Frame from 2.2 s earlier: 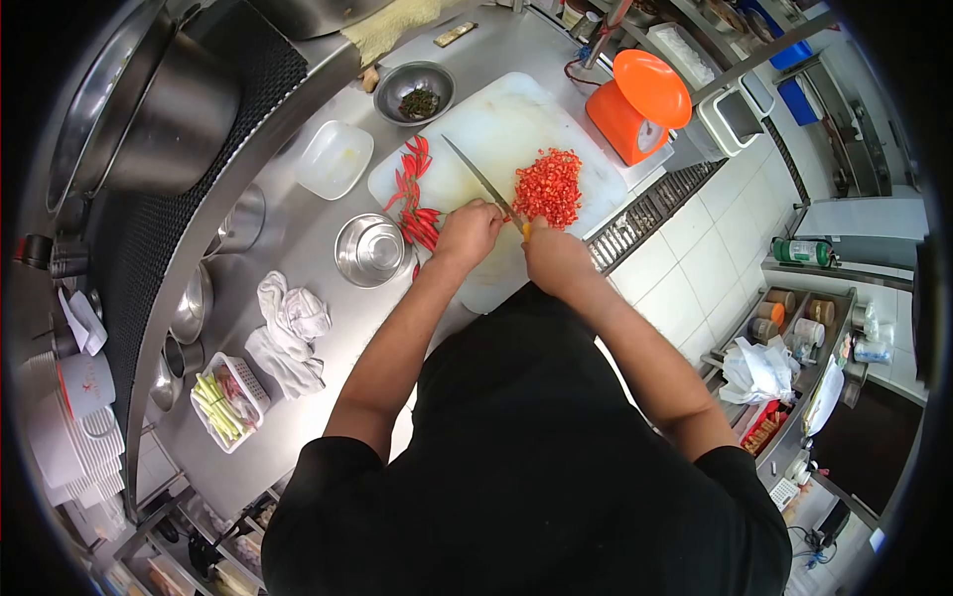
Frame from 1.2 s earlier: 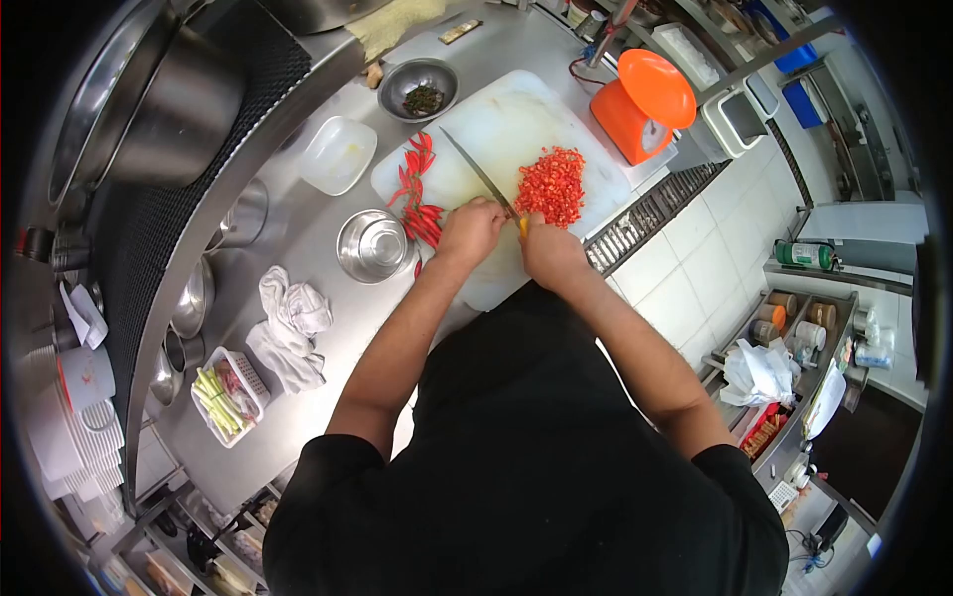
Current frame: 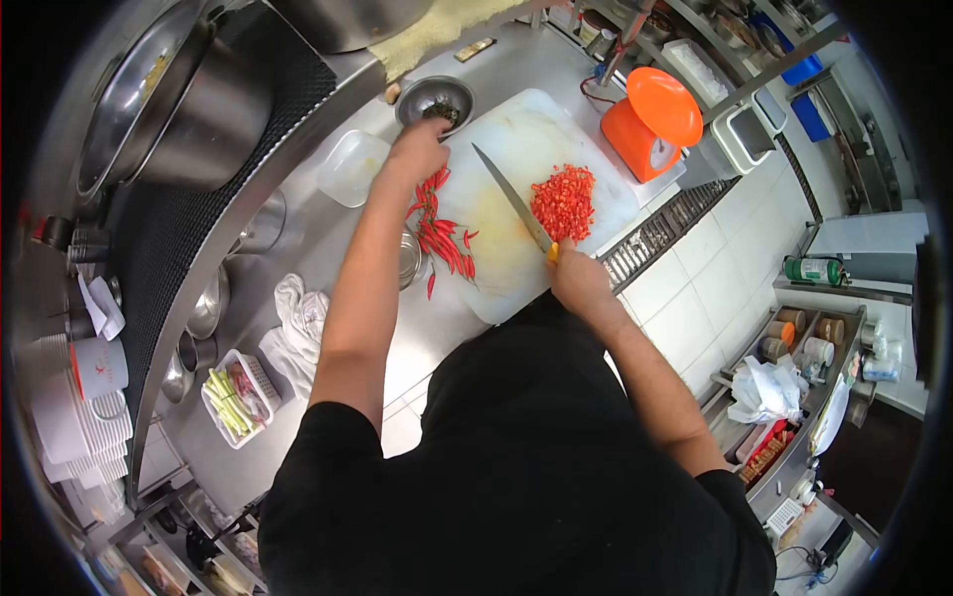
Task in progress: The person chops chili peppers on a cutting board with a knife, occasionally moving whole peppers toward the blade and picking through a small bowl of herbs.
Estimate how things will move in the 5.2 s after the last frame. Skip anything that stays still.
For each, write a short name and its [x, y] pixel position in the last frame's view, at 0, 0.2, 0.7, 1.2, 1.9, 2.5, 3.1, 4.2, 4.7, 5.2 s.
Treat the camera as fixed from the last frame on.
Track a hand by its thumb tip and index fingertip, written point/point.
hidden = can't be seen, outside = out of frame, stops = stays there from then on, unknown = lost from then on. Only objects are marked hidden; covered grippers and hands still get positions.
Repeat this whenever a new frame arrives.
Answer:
kitchen knife with yellow handle: [518, 206] [517, 205] [519, 204] [520, 204] [521, 204] [521, 203] [511, 206] [503, 204] [498, 203] [496, 201]
small bunch of red chili peppers: [468, 238] [468, 238] [474, 233] [505, 244] [507, 244] [507, 240] [514, 239] stops
left hand: [441, 143]/[446, 123] [459, 201]/[464, 190] [471, 236]/[459, 235] [499, 244]/[496, 240] [509, 254]/[510, 236] [502, 251]/[505, 235] [509, 244]/[509, 239] stops
right hand: [549, 263]/[567, 255] [550, 263]/[568, 254] [550, 263]/[568, 254] [549, 262]/[567, 254] [550, 262]/[569, 254] [550, 261]/[568, 253] [544, 260]/[561, 250] [540, 260]/[555, 250] stops

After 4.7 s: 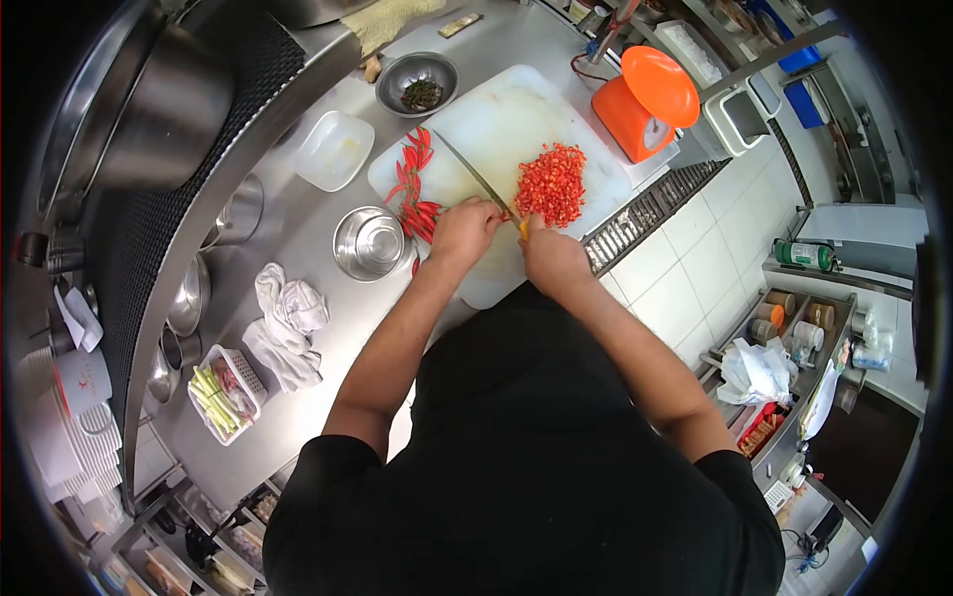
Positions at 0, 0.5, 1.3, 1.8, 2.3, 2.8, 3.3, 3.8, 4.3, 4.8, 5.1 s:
kitchen knife with yellow handle: [484, 183] [482, 182] [482, 187] [480, 186] [480, 187] [477, 184] [486, 188] [509, 180] stops
left hand: [497, 221]/[492, 219] [496, 219]/[492, 219] [493, 221]/[495, 216] [494, 222]/[488, 221] [494, 222]/[491, 220] [492, 224]/[489, 222] [493, 224]/[488, 223] [474, 177]/[467, 178] [414, 108]/[407, 102] [424, 145]/[424, 141] [474, 179]/[473, 177]
right hand: [525, 245]/[539, 235] [522, 241]/[537, 231] [527, 249]/[539, 237] [527, 246]/[539, 235] [532, 249]/[538, 237] [521, 247]/[536, 236] [524, 245]/[541, 231] [543, 242]/[562, 232] stops

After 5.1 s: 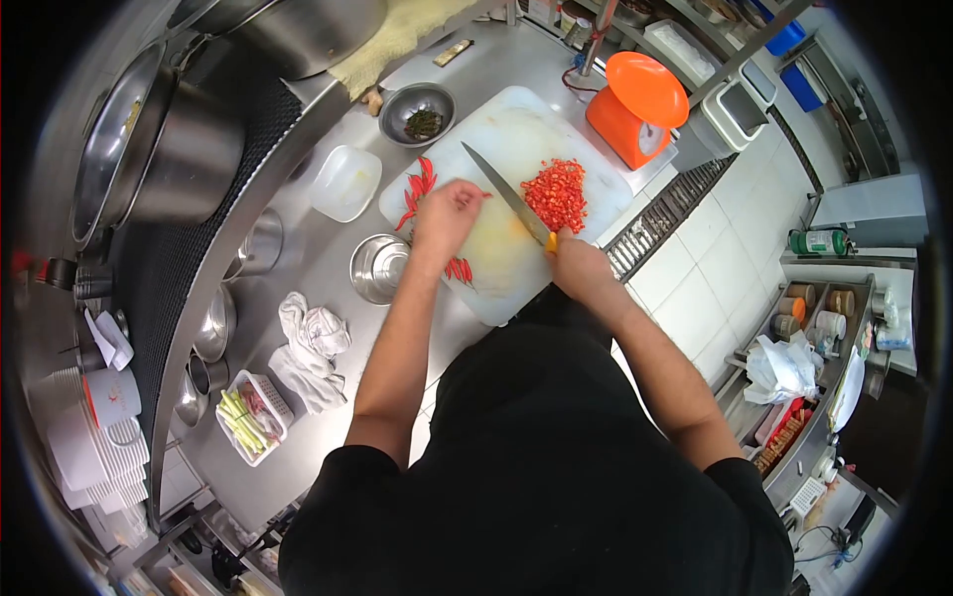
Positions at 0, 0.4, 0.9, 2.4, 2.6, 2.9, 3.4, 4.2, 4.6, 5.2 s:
kitchen knife with yellow handle: [512, 198] [505, 202] [495, 201] [491, 202] [488, 199] stops
red chili pepper: [481, 195] [504, 231] [507, 234] [509, 235] [509, 235] [510, 235] [511, 236] [510, 235] hidden hidden
left hand: [477, 201]/[476, 199] [488, 238]/[489, 232] [494, 241]/[492, 239] [499, 241]/[498, 240] stops
right hand: [551, 255]/[567, 246] [548, 256]/[562, 244] [533, 256]/[548, 249] [523, 255]/[541, 248] [523, 252]/[540, 243] [521, 253]/[539, 243] [525, 254]/[543, 244] [524, 253]/[541, 244] [524, 258]/[540, 248] [519, 258]/[535, 249]

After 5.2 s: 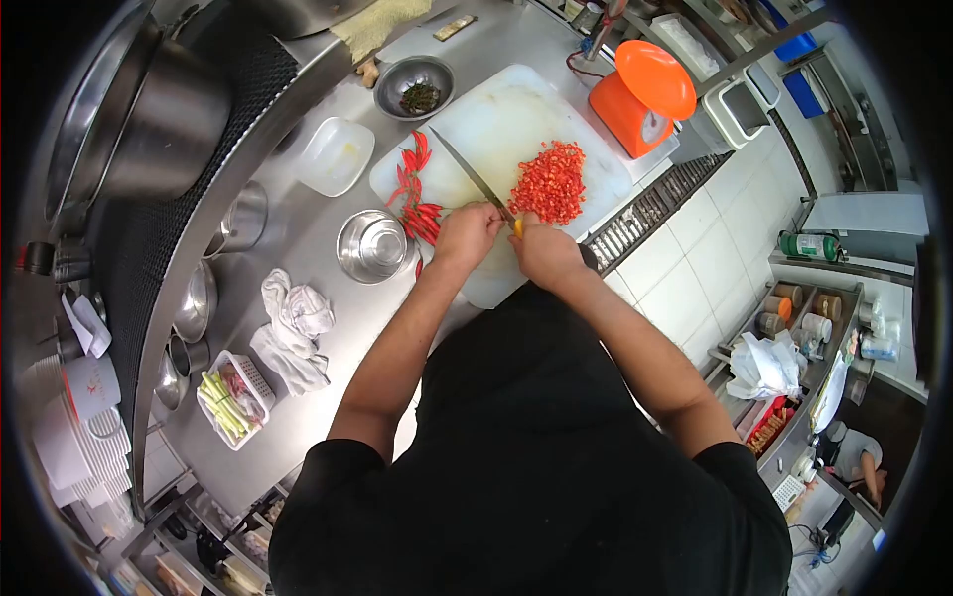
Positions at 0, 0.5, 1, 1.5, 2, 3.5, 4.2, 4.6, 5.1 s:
kitchen knife with yellow handle: [479, 182] [505, 183] [507, 182] [509, 183] [510, 183] [495, 175] stops
red chili pepper: hidden hidden hidden hidden [476, 180] [511, 215] stops
left hand: [498, 221]/[493, 220] [487, 198]/[481, 196] [414, 130]/[411, 128] [428, 170]/[424, 165] [473, 189]/[465, 185] [499, 221]/[495, 220] stops
right hand: [514, 240]/[531, 232] [541, 238]/[561, 230] [540, 241]/[561, 232] [541, 241]/[562, 233] [542, 242]/[562, 233] [530, 238]/[547, 231] stops

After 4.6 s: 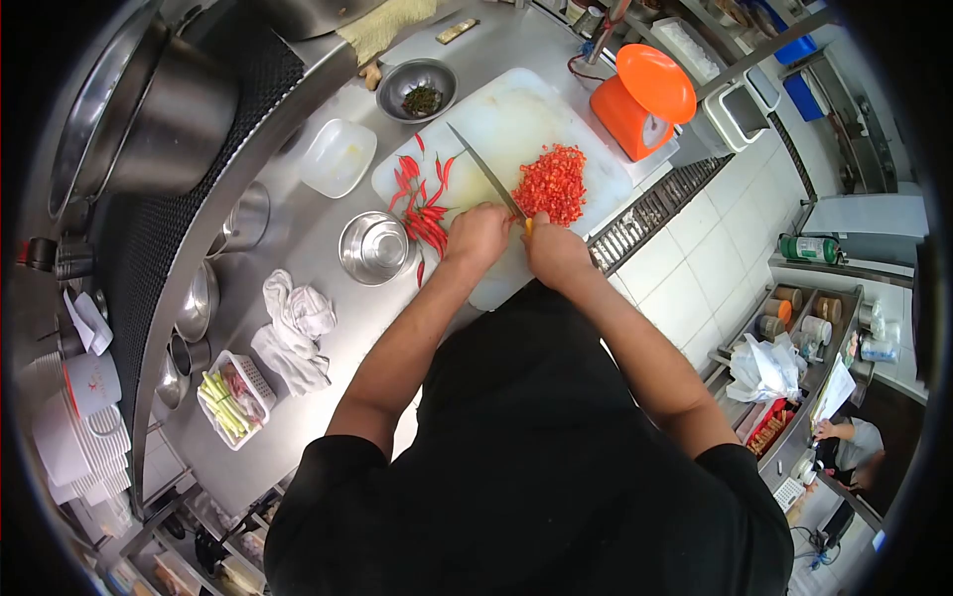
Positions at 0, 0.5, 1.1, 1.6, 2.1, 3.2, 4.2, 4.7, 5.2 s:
orange-red chili pepper: [447, 170] [447, 170] [447, 170] [447, 170] hidden [506, 207] [508, 214] stops
left hand: [506, 223]/[501, 223] [500, 224]/[503, 222] [502, 223]/[502, 221] [500, 225]/[499, 222] [448, 148]/[446, 146] [485, 185]/[475, 186] [493, 221]/[495, 216] [504, 229]/[501, 225] [505, 232]/[500, 226]

